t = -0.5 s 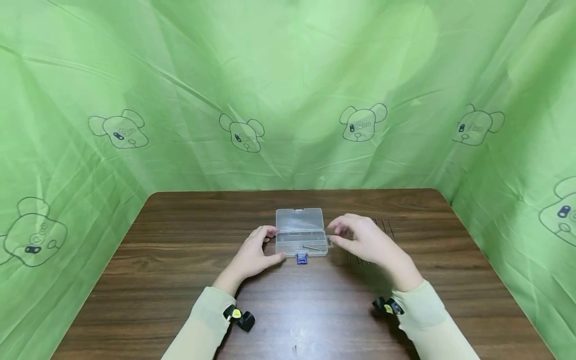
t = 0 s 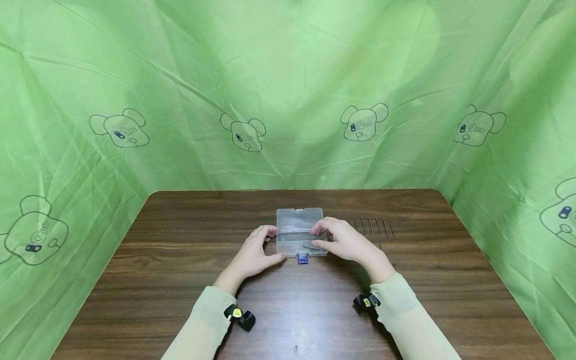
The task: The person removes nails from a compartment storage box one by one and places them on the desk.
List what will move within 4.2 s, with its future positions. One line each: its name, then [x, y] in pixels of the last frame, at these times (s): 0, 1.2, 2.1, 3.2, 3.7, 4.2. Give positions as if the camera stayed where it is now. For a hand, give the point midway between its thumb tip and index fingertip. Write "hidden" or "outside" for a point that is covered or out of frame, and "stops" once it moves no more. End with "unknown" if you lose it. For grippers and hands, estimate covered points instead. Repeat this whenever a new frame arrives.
thin metal nail: [311, 248] [312, 248] [314, 246] [340, 221] [376, 224] [393, 241]
right hand: [311, 241] [311, 251] [312, 252] [339, 223] [374, 220] [391, 234]

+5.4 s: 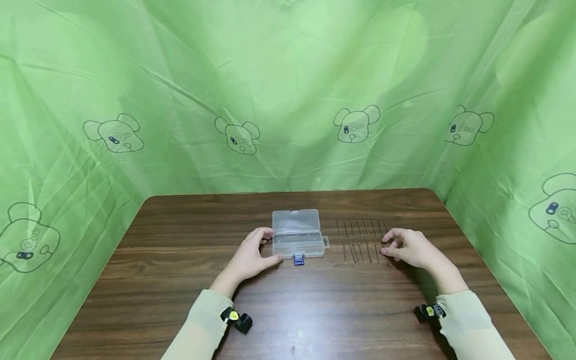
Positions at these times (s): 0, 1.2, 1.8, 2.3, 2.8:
right hand: [382, 249] [314, 243] [308, 252] stops

